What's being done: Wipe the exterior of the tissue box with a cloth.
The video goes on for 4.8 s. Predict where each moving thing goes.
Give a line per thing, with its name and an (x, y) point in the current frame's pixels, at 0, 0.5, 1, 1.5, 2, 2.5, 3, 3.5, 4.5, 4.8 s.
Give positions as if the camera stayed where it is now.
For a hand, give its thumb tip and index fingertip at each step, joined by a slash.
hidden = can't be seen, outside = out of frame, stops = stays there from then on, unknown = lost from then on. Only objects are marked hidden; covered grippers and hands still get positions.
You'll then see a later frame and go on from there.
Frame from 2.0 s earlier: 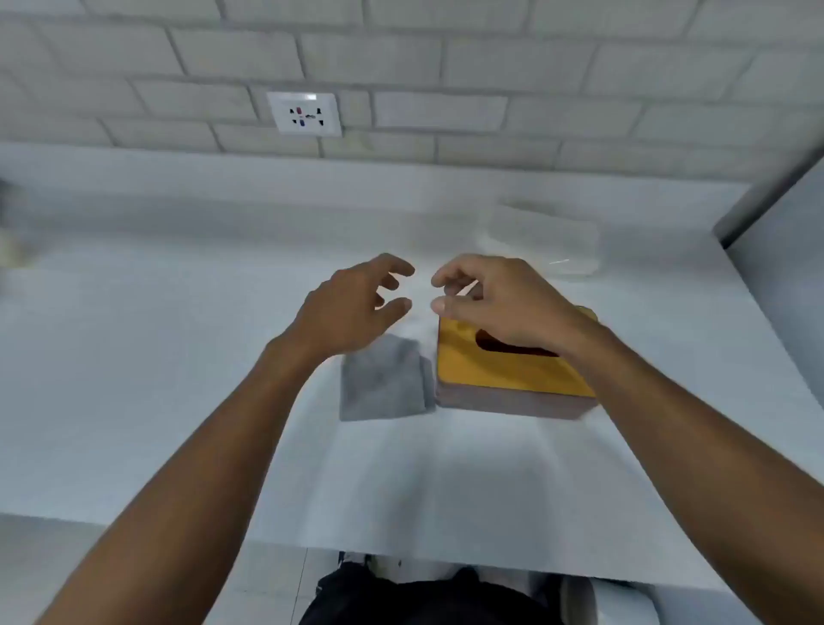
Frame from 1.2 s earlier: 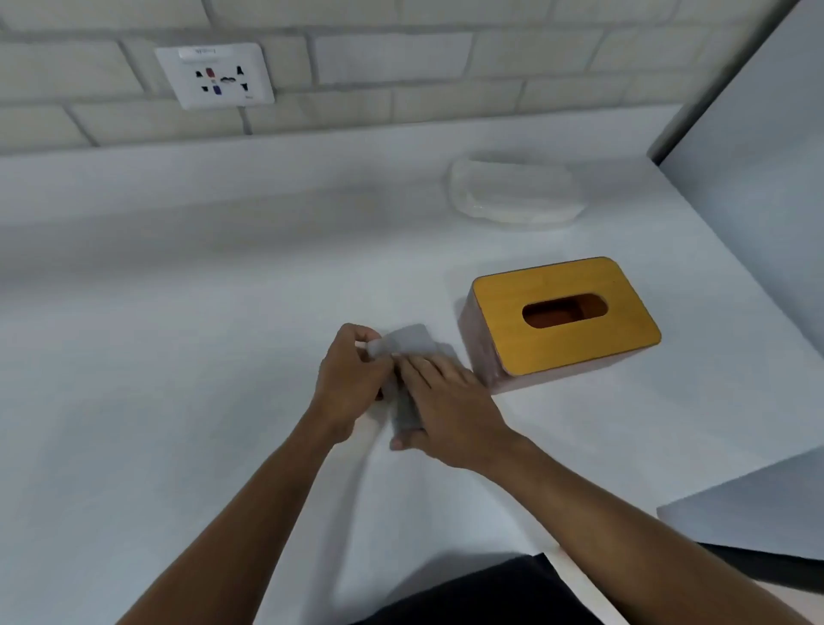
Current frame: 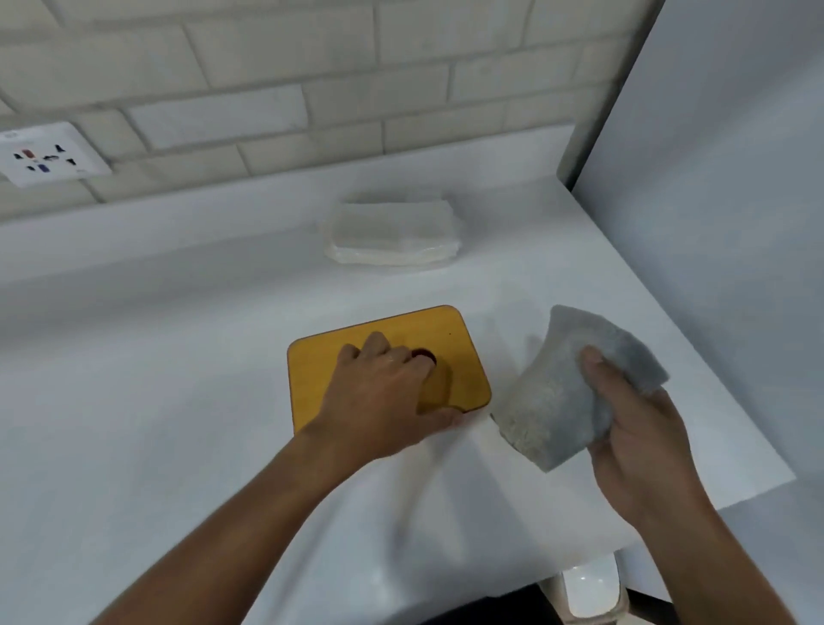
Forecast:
gray cloth: (573, 387) (548, 378) (518, 355) (423, 358) (446, 234) (349, 267) (344, 252) (356, 270) (368, 272) (364, 273)
brown tissue box with yellow wooden lid: (386, 371) (401, 342) (371, 308) (333, 312) (373, 337) (378, 345) (386, 344) stops
left hand: (460, 411)/(419, 374) (471, 312)/(442, 334) (355, 285)/(322, 299) (306, 327)/(259, 242) (354, 363)/(289, 235) (372, 384)/(331, 245) (377, 371)/(321, 251) (374, 375)/(317, 242) (381, 371)/(329, 246) (383, 370)/(332, 245)
right hand: (590, 359)/(580, 336) (559, 353)/(542, 330) (534, 336)/(525, 310) (434, 340)/(443, 320) (482, 243)/(470, 190) (349, 265)/(343, 237) (343, 255)/(330, 246) (361, 272)/(343, 251) (373, 274)/(352, 247) (368, 278)/(351, 248)

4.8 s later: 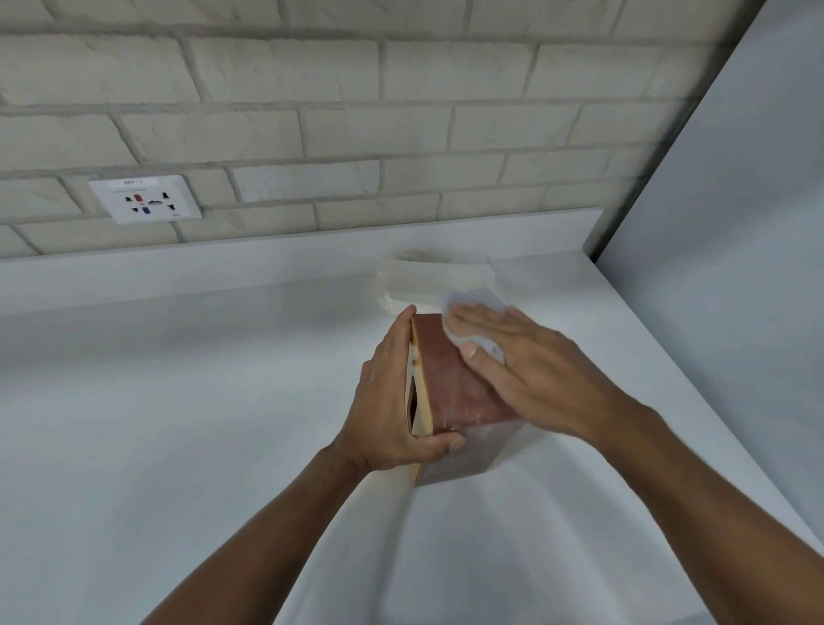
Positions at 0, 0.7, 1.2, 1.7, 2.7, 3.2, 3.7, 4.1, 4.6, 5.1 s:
gray cloth: (480, 335) (472, 331) (467, 334) (479, 342) (523, 332) (521, 335) (487, 355) (478, 350) stops
left hand: (470, 421)/(418, 303) (478, 421)/(425, 304) (466, 421)/(434, 310) (476, 419)/(419, 302) (477, 423)/(418, 305) stops
right hand: (465, 337)/(442, 308) (440, 365)/(417, 327) (429, 365)/(410, 327) (468, 360)/(441, 327) (509, 321)/(489, 295) (504, 324)/(483, 296) (479, 393)/(448, 359) (456, 394)/(431, 352) (467, 378)/(444, 341) (473, 386)/(446, 345)

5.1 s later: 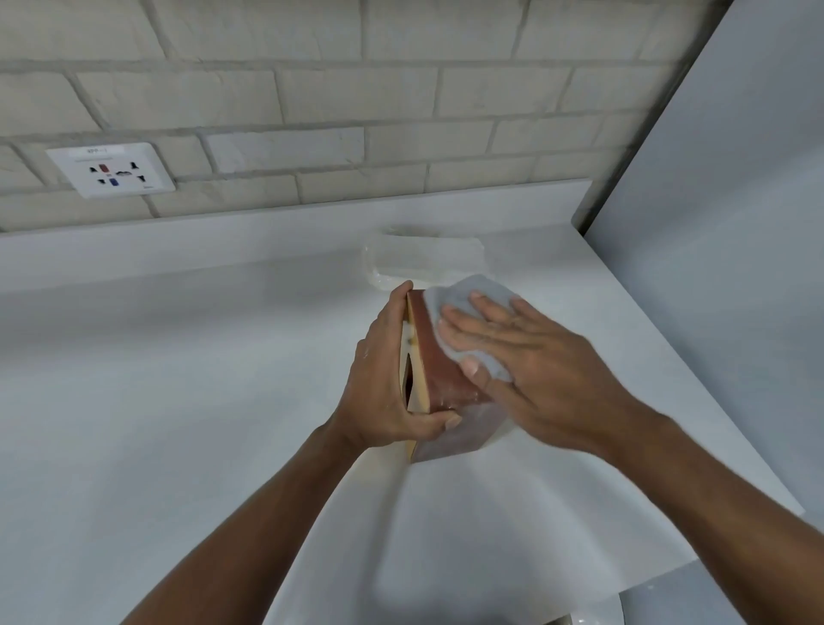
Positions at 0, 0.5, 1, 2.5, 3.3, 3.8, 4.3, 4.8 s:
gray cloth: (472, 325) (464, 339) (488, 333) (480, 358) (507, 363) (488, 371) (523, 336) (494, 349)
left hand: (461, 397)/(409, 282) (459, 393)/(421, 281) (467, 391)/(409, 282) (469, 397)/(407, 281) (475, 390)/(410, 281) (477, 395)/(414, 281) (479, 397)/(415, 275) (472, 399)/(411, 280)
right hand: (467, 357)/(438, 317) (444, 391)/(414, 345) (484, 358)/(458, 320) (453, 410)/(428, 362) (496, 397)/(477, 349) (474, 410)/(459, 362) (508, 318)/(486, 288) (489, 383)/(459, 347)

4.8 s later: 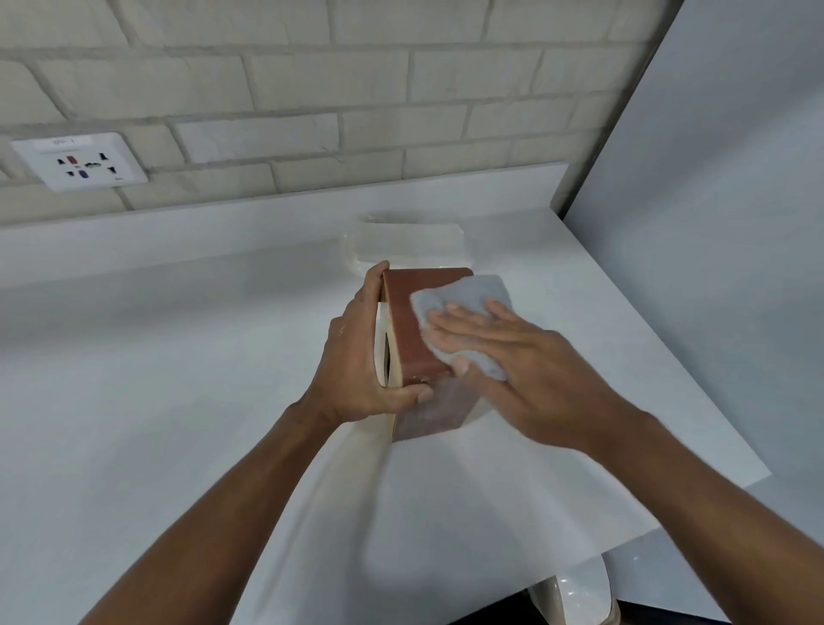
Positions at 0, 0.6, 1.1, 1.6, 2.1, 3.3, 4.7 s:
gray cloth: (463, 322) (461, 312) (486, 336) (475, 340) (465, 352) (503, 345) (533, 306)
left hand: (444, 372)/(385, 262) (440, 377)/(386, 264) (440, 374)/(386, 263) (441, 375)/(385, 265) (440, 374)/(391, 258) (436, 372)/(382, 261) (424, 321)/(379, 250)
right hand: (459, 355)/(431, 323) (451, 343)/(425, 306) (478, 343)/(452, 307) (473, 371)/(459, 324) (436, 405)/(425, 351) (513, 343)/(503, 308) (568, 255)/(537, 267)

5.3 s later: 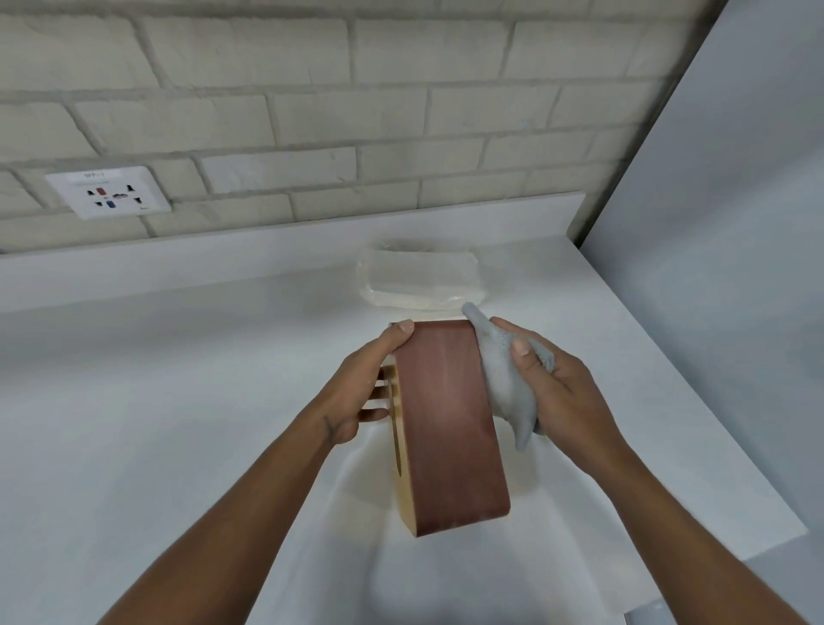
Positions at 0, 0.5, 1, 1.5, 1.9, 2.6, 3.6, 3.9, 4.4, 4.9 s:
gray cloth: (509, 371) (502, 360) (482, 324) (439, 321) (439, 322) (424, 319) (444, 332) (448, 329) (440, 328) (427, 330)
brown tissue box with yellow wooden lid: (448, 425) (440, 409) stops
left hand: (411, 324)/(422, 349) (388, 311)/(401, 336) (408, 352)/(384, 304) (403, 357)/(385, 315) (405, 353)/(385, 311) (404, 353)/(389, 310) (403, 355)/(386, 313) (405, 353)/(386, 312) (404, 355)/(388, 312) (417, 386)/(379, 312)
right hand: (518, 336)/(491, 322) (522, 322)/(497, 310) (474, 311)/(462, 284) (420, 329)/(415, 304) (422, 327)/(412, 307) (401, 333)/(388, 311) (435, 345)/(421, 322) (440, 343)/(428, 318) (427, 341)/(416, 318) (412, 345)/(399, 326)

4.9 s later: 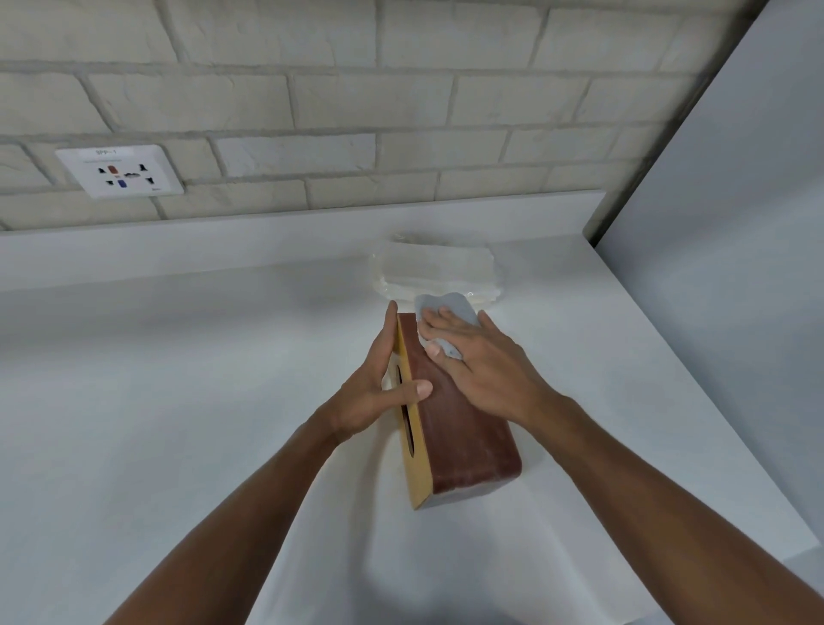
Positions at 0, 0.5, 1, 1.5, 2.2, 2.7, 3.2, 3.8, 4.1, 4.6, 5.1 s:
gray cloth: (445, 326) (451, 324) (438, 317) (447, 342) (446, 335) (451, 345) (467, 340) (465, 353) (456, 354) (465, 346) (468, 353)
left hand: (435, 383)/(395, 305) (433, 380)/(398, 308) (434, 377)/(407, 305) (430, 384)/(396, 312) (430, 384)/(399, 309) (432, 380)/(399, 305) (433, 381)/(400, 307) (432, 380)/(400, 306) (433, 382)/(401, 306) (433, 381)/(401, 306) (429, 366)/(403, 304)
right hand: (430, 342)/(416, 321) (438, 341)/(422, 318) (425, 331)/(413, 308) (429, 372)/(412, 342) (424, 358)/(412, 331) (443, 367)/(422, 342) (458, 350)/(444, 326) (461, 372)/(443, 345) (450, 382)/(431, 354) (462, 365)/(443, 342) (463, 369)/(444, 346)

